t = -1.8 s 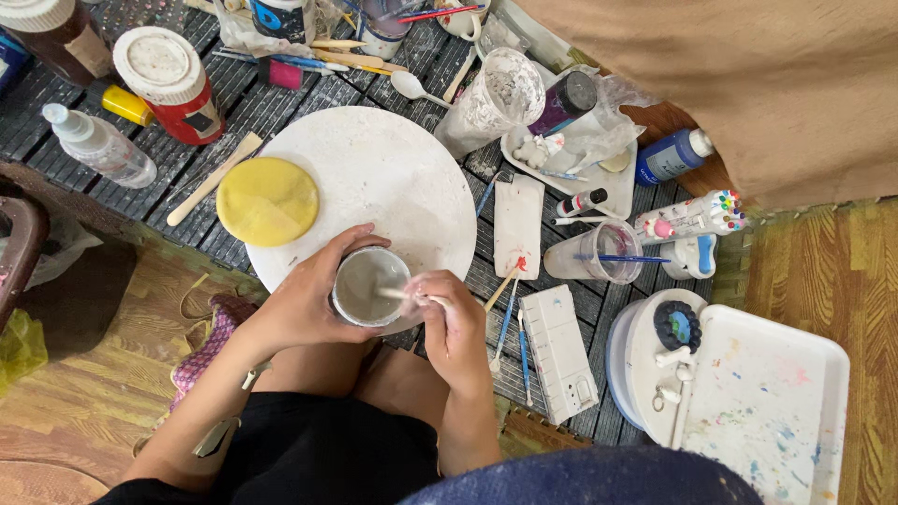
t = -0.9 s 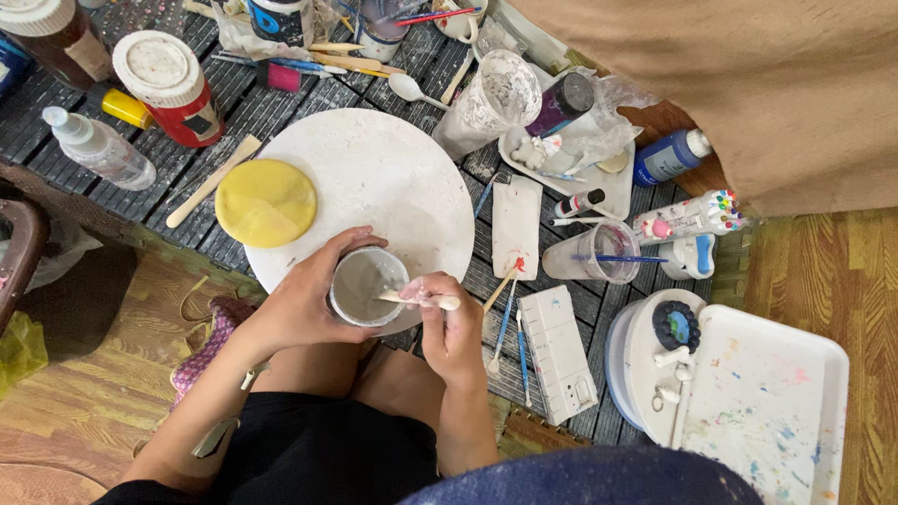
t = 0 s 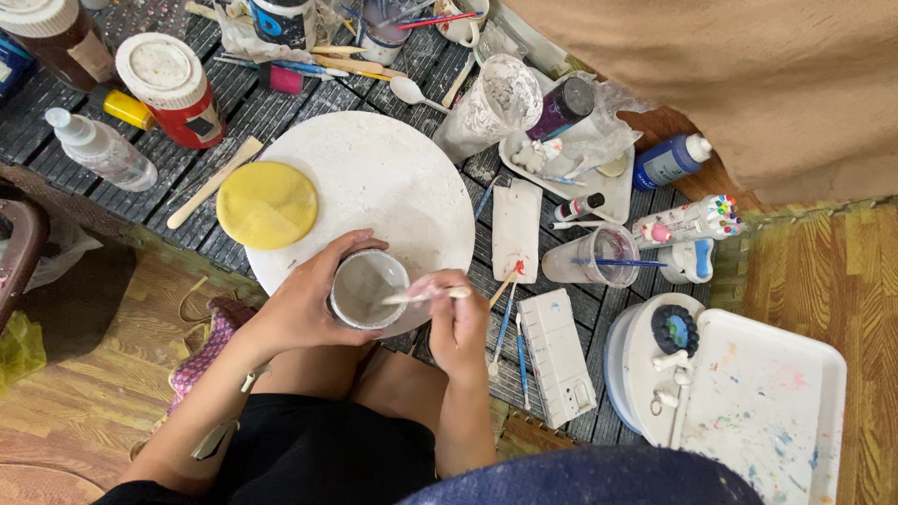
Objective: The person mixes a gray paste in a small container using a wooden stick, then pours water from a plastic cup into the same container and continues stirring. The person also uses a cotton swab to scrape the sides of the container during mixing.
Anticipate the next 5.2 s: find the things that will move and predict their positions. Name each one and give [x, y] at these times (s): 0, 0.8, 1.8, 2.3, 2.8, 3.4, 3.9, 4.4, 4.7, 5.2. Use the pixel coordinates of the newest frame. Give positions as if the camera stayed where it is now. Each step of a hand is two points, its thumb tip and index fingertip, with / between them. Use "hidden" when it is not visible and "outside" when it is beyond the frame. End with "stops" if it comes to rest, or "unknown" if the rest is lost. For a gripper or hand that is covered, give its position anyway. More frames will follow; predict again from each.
wooden stirring stick: [425, 295] [411, 285] [427, 299] [420, 306] [417, 304] [399, 303] [415, 288] [429, 291] [426, 294] [423, 297]
right hand: [430, 289]/[417, 285] [430, 287]/[413, 280] [425, 296]/[420, 295] [423, 304]/[437, 294] [420, 303]/[417, 299] [418, 297]/[411, 295] [441, 295]/[424, 293] [442, 293]/[433, 289] [438, 298]/[432, 294] [431, 297]/[418, 296]

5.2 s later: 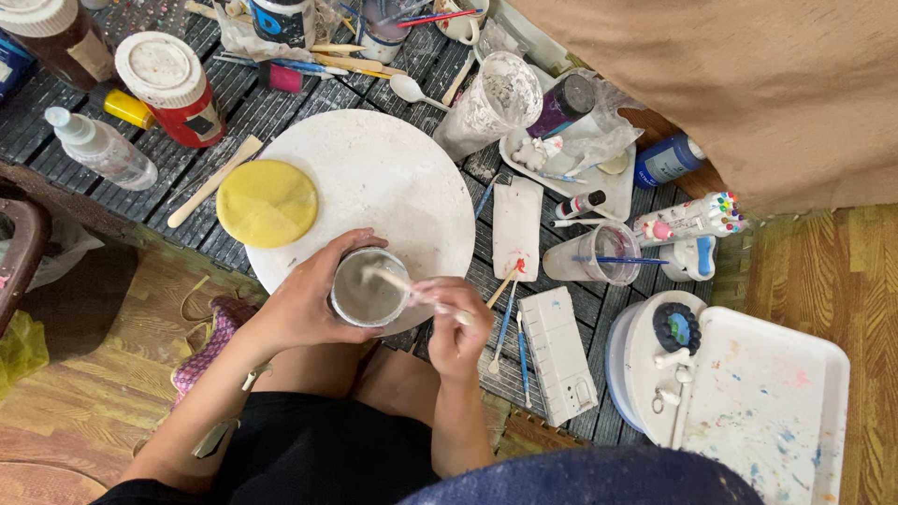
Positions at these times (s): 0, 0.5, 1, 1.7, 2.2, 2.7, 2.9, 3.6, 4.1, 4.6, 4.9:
wooden stirring stick: [422, 296] [427, 303] [427, 300] [421, 292] [420, 300] [413, 307] [433, 303] [409, 327] [401, 336] [394, 347] [401, 353]
left hand: [375, 334]/[369, 231] [377, 333]/[370, 233] [376, 335]/[370, 233] [378, 335]/[373, 235] [375, 341]/[385, 264] [376, 310]/[350, 247] [380, 309]/[325, 238] [381, 304]/[348, 236] [378, 307]/[353, 239] [379, 305]/[355, 242] [382, 307]/[360, 245]
right hand: [431, 296]/[418, 295] [454, 310]/[435, 305] [438, 298]/[423, 295] [425, 291]/[421, 289] [442, 303]/[430, 296] [421, 316]/[411, 308] [444, 310]/[431, 305] [423, 336]/[409, 335] [406, 348]/[399, 346] [388, 366]/[393, 357] [396, 373]/[399, 365]

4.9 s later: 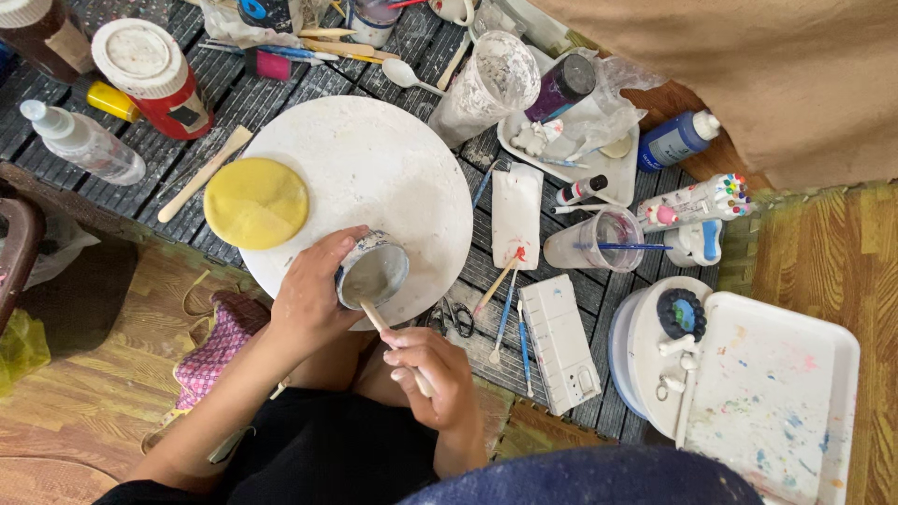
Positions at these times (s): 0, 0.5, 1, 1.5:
wooden stirring stick: [396, 346] [393, 355] [393, 361] [416, 361]
right hand: [391, 367]/[394, 359] [381, 387]/[395, 381] [377, 396]/[392, 389] [424, 391]/[422, 391]

